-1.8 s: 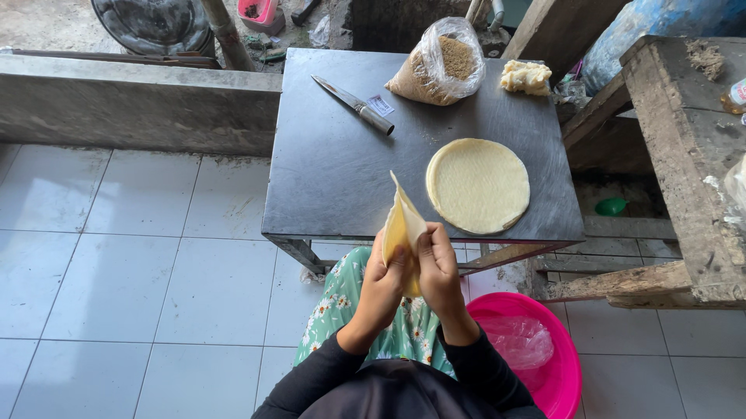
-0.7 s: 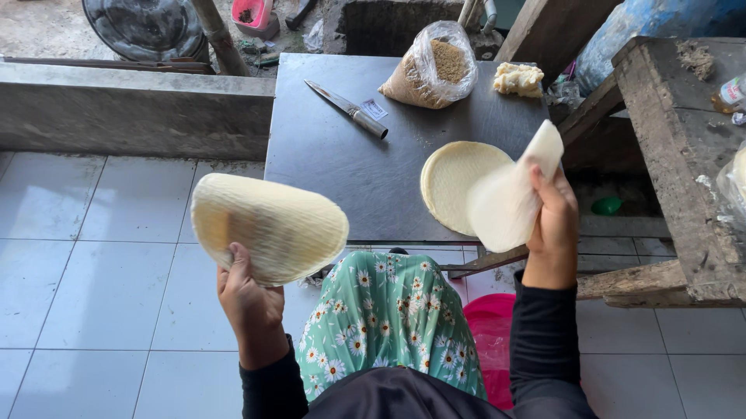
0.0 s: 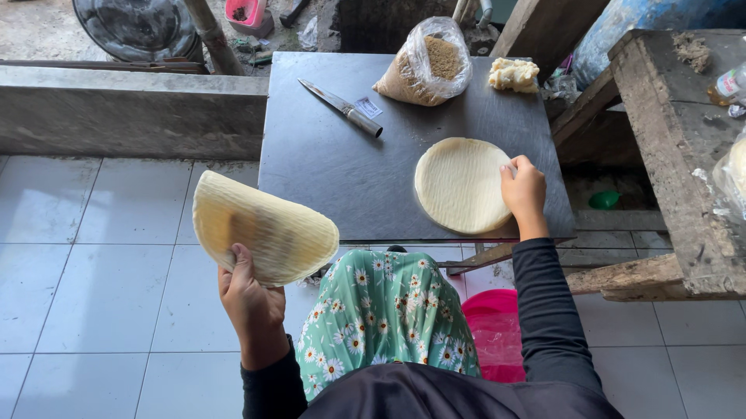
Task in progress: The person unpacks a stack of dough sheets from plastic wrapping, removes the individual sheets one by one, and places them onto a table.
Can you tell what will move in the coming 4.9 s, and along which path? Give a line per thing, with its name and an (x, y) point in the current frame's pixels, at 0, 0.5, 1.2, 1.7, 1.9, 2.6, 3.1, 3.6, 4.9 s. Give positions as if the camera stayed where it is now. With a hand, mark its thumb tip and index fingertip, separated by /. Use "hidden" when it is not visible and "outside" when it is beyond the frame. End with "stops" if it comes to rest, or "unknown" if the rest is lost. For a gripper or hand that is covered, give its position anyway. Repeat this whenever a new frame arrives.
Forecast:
bunch of round dough sheets: (263, 230) (274, 231) (278, 236) (287, 234) (286, 233) (326, 236) (389, 216) (394, 218) (396, 210)
thin round dough sheet: (464, 184) (515, 163) (485, 178) (472, 182) (472, 183) stops
left hand: (237, 246)/(236, 223) (245, 245)/(249, 224) (251, 250)/(255, 228) (261, 248)/(265, 227) (259, 248)/(264, 227) (305, 241)/(308, 221) (380, 244)/(375, 213) (394, 247)/(396, 227) (399, 245)/(399, 222)
right hand: (503, 166)/(510, 164) (548, 129)/(551, 132) (445, 182)/(448, 180) (428, 182)/(432, 181) (427, 184)/(430, 184) (419, 186)/(426, 178) (381, 266)/(393, 230) (396, 269)/(413, 233) (406, 261)/(415, 239)

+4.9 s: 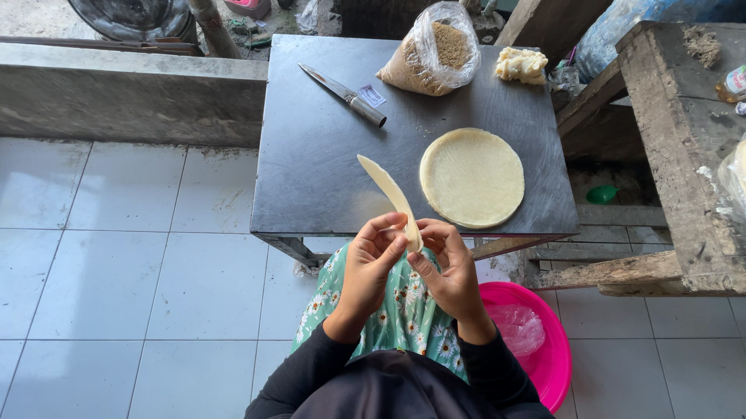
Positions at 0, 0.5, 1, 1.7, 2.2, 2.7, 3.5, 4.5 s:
bunch of round dough sheets: (399, 204) (409, 204) (405, 255) (273, 251) (266, 255) (276, 260) (320, 254) (394, 252)
thin round dough sheet: hidden hidden (435, 240) (583, 165) (469, 162) (471, 170) stops
left hand: (402, 239)/(401, 216) (407, 238)/(405, 214) (378, 237)/(375, 206) (229, 241)/(208, 217) (216, 248)/(193, 226) (238, 241)/(220, 217) (287, 237)/(274, 210) (402, 260)/(390, 232)
right hand: (409, 256)/(418, 234) (425, 239)/(426, 231) (449, 216)/(442, 223) (609, 121)/(603, 132) (466, 190)/(454, 184) (470, 209)/(463, 201) (459, 214)/(457, 207) (413, 273)/(413, 261)

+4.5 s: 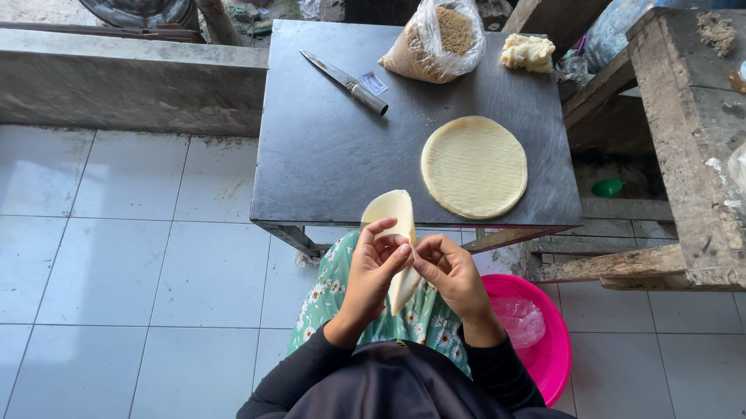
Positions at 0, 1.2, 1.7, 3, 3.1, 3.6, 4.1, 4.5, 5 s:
bunch of round dough sheets: (397, 242) (402, 241) (406, 251) (407, 254) (406, 254) (397, 246) (406, 250) (396, 253) (386, 258)
thin round dough sheet: hidden hidden hidden hidden hidden hidden hidden (426, 258) (441, 248)
left hand: (405, 251)/(394, 222) (417, 256)/(402, 225) (416, 255)/(403, 224) (392, 262)/(390, 236) (396, 267)/(397, 239) (382, 245)/(382, 221) (402, 262)/(405, 234) (379, 249)/(375, 218) (366, 244)/(351, 217)
right hand: (416, 264)/(416, 252) (426, 254)/(420, 256) (417, 257)/(418, 261) (441, 246)/(432, 243) (439, 247)/(432, 246) (441, 245)/(434, 245) (420, 248)/(420, 235) (452, 237)/(430, 228) (457, 237)/(451, 233)

